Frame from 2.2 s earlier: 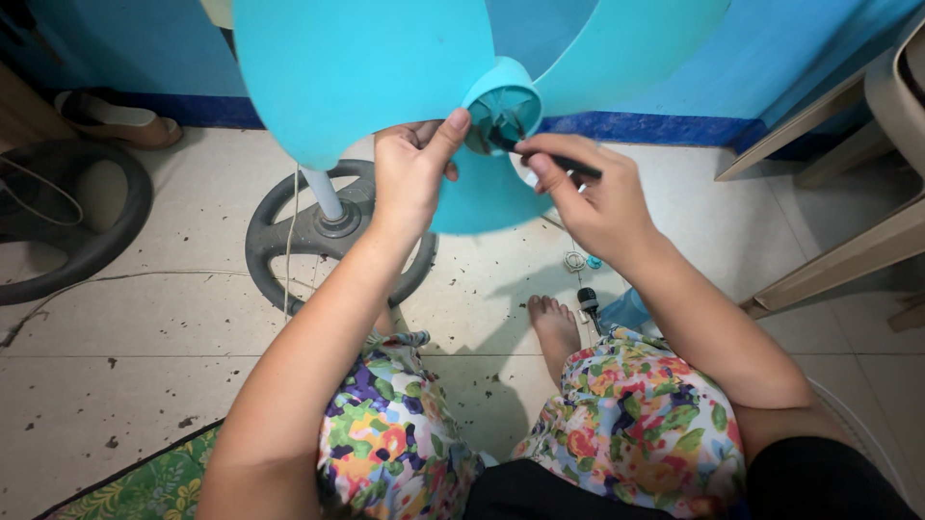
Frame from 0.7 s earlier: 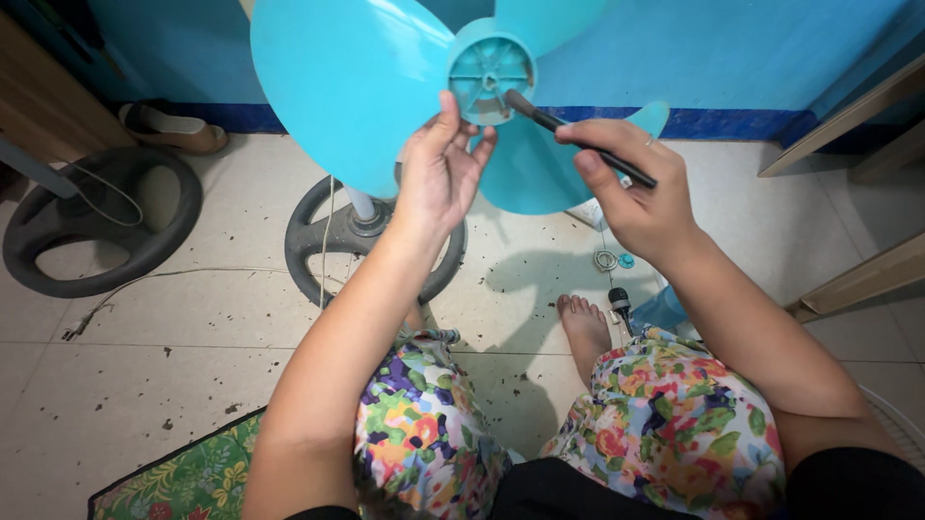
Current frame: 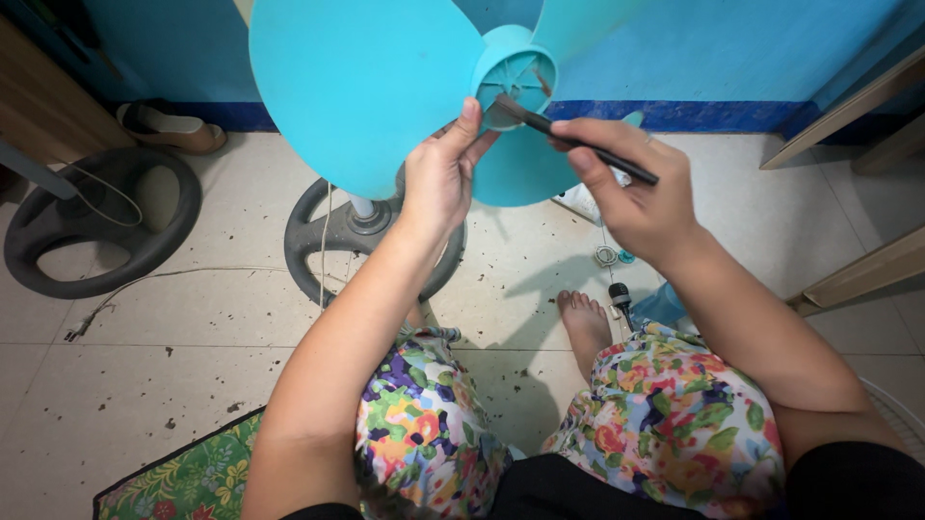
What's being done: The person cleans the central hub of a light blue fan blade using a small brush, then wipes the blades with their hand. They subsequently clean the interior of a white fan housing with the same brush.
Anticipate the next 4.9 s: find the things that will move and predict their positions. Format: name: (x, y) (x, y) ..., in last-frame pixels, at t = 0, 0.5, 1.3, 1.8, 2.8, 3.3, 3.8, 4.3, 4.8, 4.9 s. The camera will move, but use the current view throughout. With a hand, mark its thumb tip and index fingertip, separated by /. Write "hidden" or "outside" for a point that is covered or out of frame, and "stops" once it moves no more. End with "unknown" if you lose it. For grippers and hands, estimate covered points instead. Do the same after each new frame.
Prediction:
light blue fan blade: (513, 79) (543, 88) (553, 94) (533, 90) (539, 88) (552, 92) (546, 91) (537, 86) (534, 96) (533, 100)
small black brush: (575, 140) (569, 132) (588, 136) (604, 127) (576, 140) (571, 156) (570, 159) (586, 150) (594, 144) (596, 138)
left hand: (466, 104)/(486, 91) (494, 108)/(500, 100) (501, 127)/(494, 106) (487, 117)/(479, 96) (489, 111)/(492, 91) (517, 126)/(510, 104) (509, 117)/(504, 106) (495, 107)/(495, 95) (488, 100)/(505, 105) (485, 103)/(510, 110)
right hand: (575, 154)/(565, 128) (556, 135)/(547, 116) (572, 134)/(561, 118) (604, 118)/(582, 121) (564, 148)/(558, 131) (558, 157)/(550, 139) (555, 159)/(553, 146) (573, 149)/(570, 137) (582, 139)/(577, 132) (584, 133)/(579, 123)

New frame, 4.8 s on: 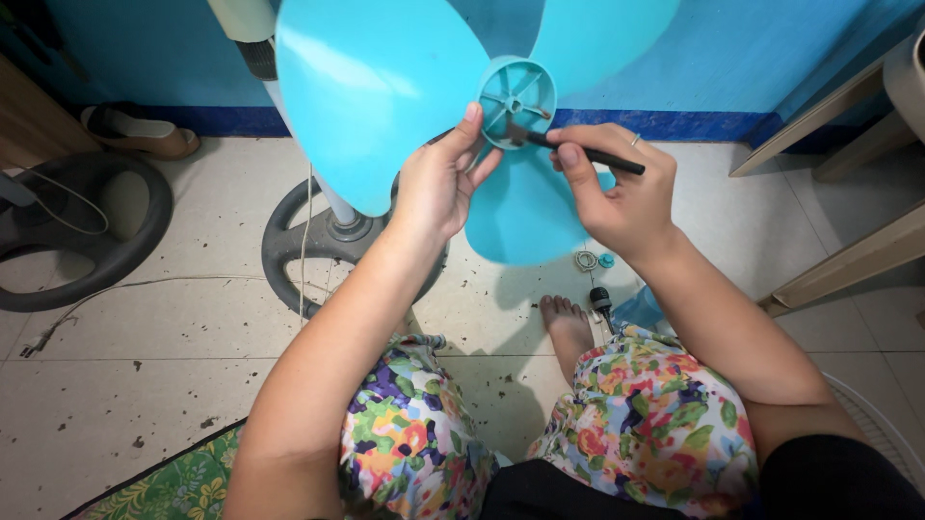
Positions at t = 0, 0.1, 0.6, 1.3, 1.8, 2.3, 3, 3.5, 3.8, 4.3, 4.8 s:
light blue fan blade: (516, 103) (515, 106) (518, 111) (520, 116) (518, 117) (512, 115) (507, 110) (516, 112) (519, 123) (521, 125) (523, 117)
small black brush: (575, 150) (577, 144) (554, 156) (556, 164) (556, 161) (555, 155) (588, 146) (552, 152) (566, 151) (547, 165) (577, 149)
left hand: (470, 107)/(487, 112) (468, 109)/(492, 116) (479, 113)/(488, 113) (503, 118)/(500, 134) (495, 119)/(489, 131) (491, 117)/(486, 129) (484, 122)/(477, 135) (472, 108)/(481, 114) (480, 112)/(486, 120) (491, 117)/(491, 121) (478, 119)/(479, 108)
right hand: (564, 146)/(559, 138) (566, 139)/(561, 129) (538, 162)/(535, 146) (543, 167)/(540, 160) (547, 165)/(542, 162) (551, 155)/(547, 149) (585, 138)/(573, 142) (543, 156)/(536, 141) (548, 149)/(539, 146) (535, 167)/(531, 155) (568, 142)/(553, 139)

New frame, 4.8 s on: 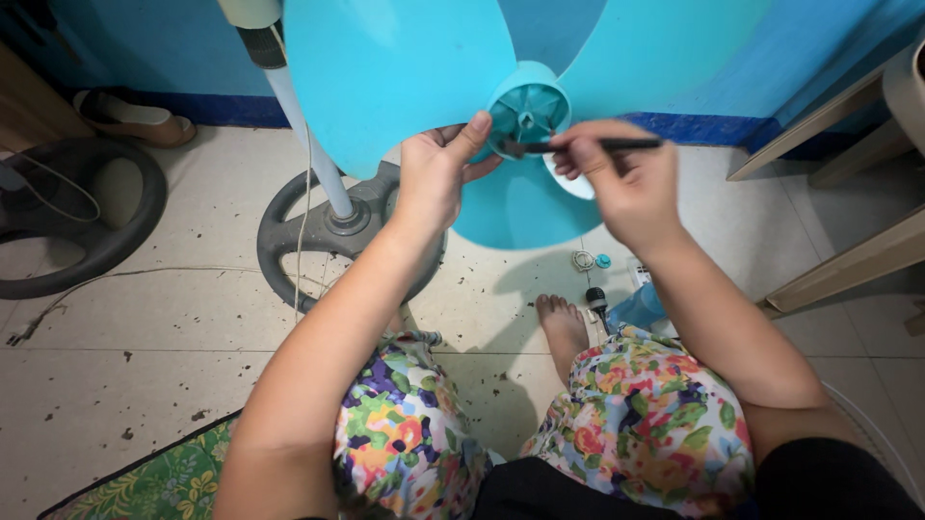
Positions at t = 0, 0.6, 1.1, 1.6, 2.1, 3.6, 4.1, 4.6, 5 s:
light blue fan blade: (528, 113) (530, 100) (543, 100) (539, 96) stops
small black brush: (582, 146) (580, 144) (561, 156) (570, 148) (585, 133) (574, 156) (579, 145) (600, 148) (580, 157)
left hand: (483, 113)/(483, 102) (475, 112)/(482, 98) (505, 116)/(500, 113) (499, 111)/(493, 105) (499, 117)/(492, 111) (499, 119)/(483, 99) (495, 112)/(483, 103) (492, 120)/(482, 104) (488, 117)/(480, 102)
right hand: (574, 139)/(558, 135) (569, 142)/(550, 135) (541, 157)/(537, 141) (550, 150)/(536, 135) (580, 131)/(565, 126) (562, 154)/(558, 152) (570, 141)/(563, 143) (591, 138)/(575, 150) (565, 160)/(551, 147)

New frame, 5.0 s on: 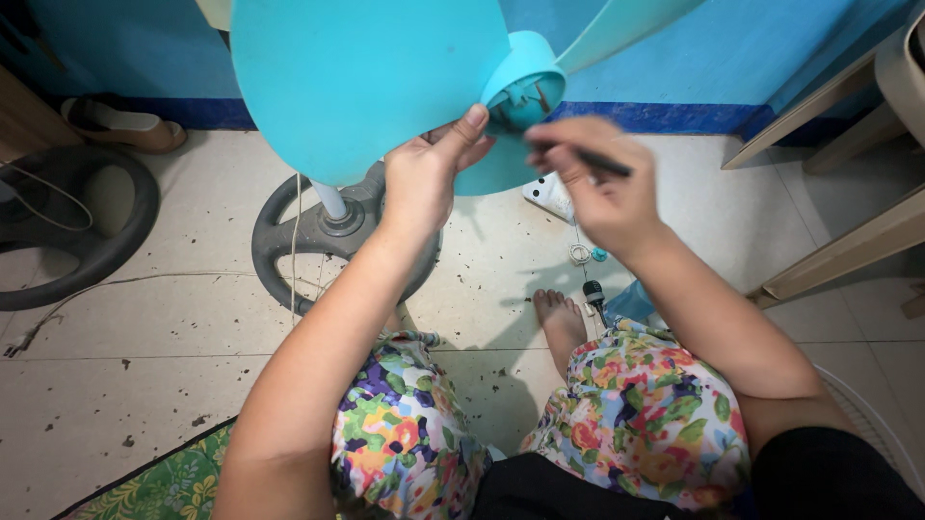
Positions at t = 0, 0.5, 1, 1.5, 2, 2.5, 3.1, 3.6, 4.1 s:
light blue fan blade: (522, 90) (511, 86) (491, 80) (517, 87) (529, 92) (526, 101) stops
small black brush: (571, 152) (591, 140) (619, 116) (589, 138) (580, 137) (582, 137) (569, 139) stops
left hand: (476, 113)/(468, 97) (458, 99)/(467, 94) (435, 89)/(470, 101) (460, 97)/(486, 105) (477, 97)/(491, 100) (472, 101)/(496, 113) (474, 103)/(494, 112) (477, 105)/(493, 113) (469, 102)/(493, 114)
right hand: (556, 155)/(541, 142) (597, 134)/(575, 134) (601, 126)/(609, 111) (572, 138)/(577, 122) (558, 141)/(560, 122) (562, 138)/(567, 124) (551, 143)/(552, 131) stops

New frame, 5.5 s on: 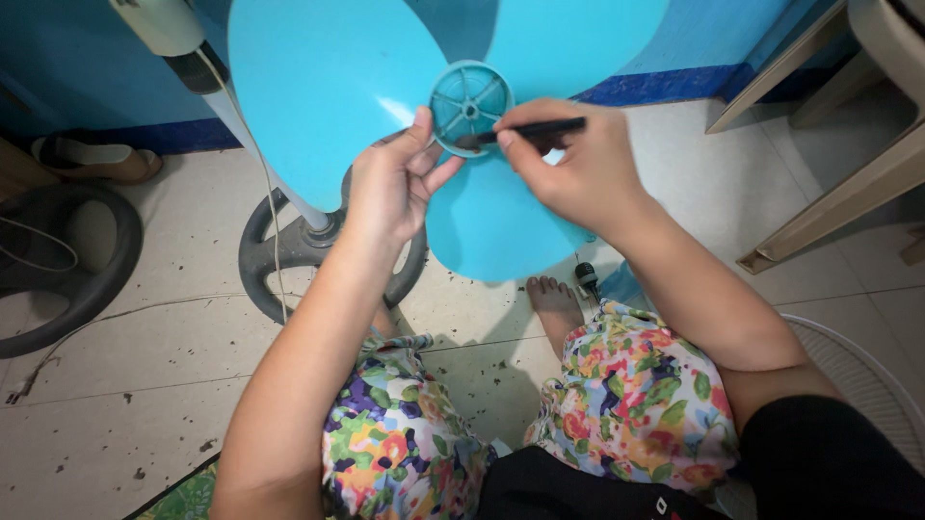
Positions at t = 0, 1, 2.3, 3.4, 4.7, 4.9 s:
small black brush: (523, 133) (527, 138) (509, 148) (498, 154) (512, 152) (525, 144)
left hand: (421, 110)/(443, 116) (442, 126)/(437, 107) (431, 116)/(423, 101) (432, 117)/(424, 105) (424, 124)/(414, 102) (415, 120)/(409, 102)
right hand: (504, 136)/(501, 123) (508, 142)/(508, 133) (492, 152)/(485, 133) (478, 161)/(468, 136) (490, 160)/(481, 142) (508, 143)/(501, 132)

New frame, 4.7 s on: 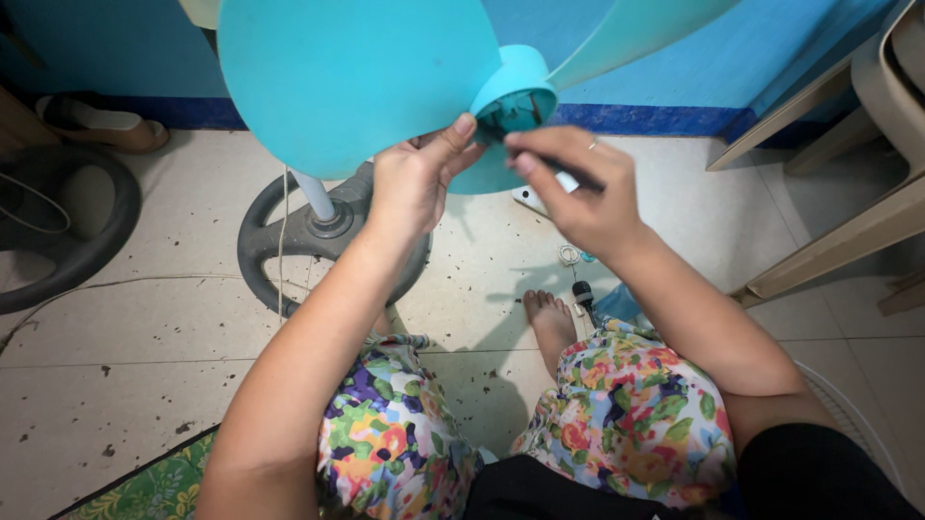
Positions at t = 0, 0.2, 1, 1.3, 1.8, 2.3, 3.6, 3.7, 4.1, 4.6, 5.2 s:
light blue fan blade: (512, 101) (508, 97) (490, 84) (479, 81) (487, 87) (518, 104) (519, 104) (513, 106) (493, 100) (506, 111) (496, 109)
small black brush: (549, 159) (563, 152) (605, 190) (616, 190) (594, 163) (575, 141) (553, 155) (549, 162) (620, 135) (568, 142) (582, 152)
left hand: (463, 123)/(453, 101) (454, 118)/(449, 100) (432, 97)/(467, 101) (424, 95)/(459, 95) (430, 98)/(461, 98) (464, 111)/(480, 106) (469, 114)/(469, 103) (468, 116)/(464, 100) (448, 100)/(462, 102) (467, 112)/(470, 105) (472, 114)/(463, 97)
right hand: (527, 165)/(520, 146) (546, 150)/(541, 139) (592, 184)/(583, 178) (605, 179)/(599, 173) (582, 157)/(583, 145) (564, 139)/(560, 122) (530, 161)/(522, 145) (537, 168)/(529, 163) (608, 127)/(599, 129) (551, 140)/(547, 131) (569, 145)/(566, 149)

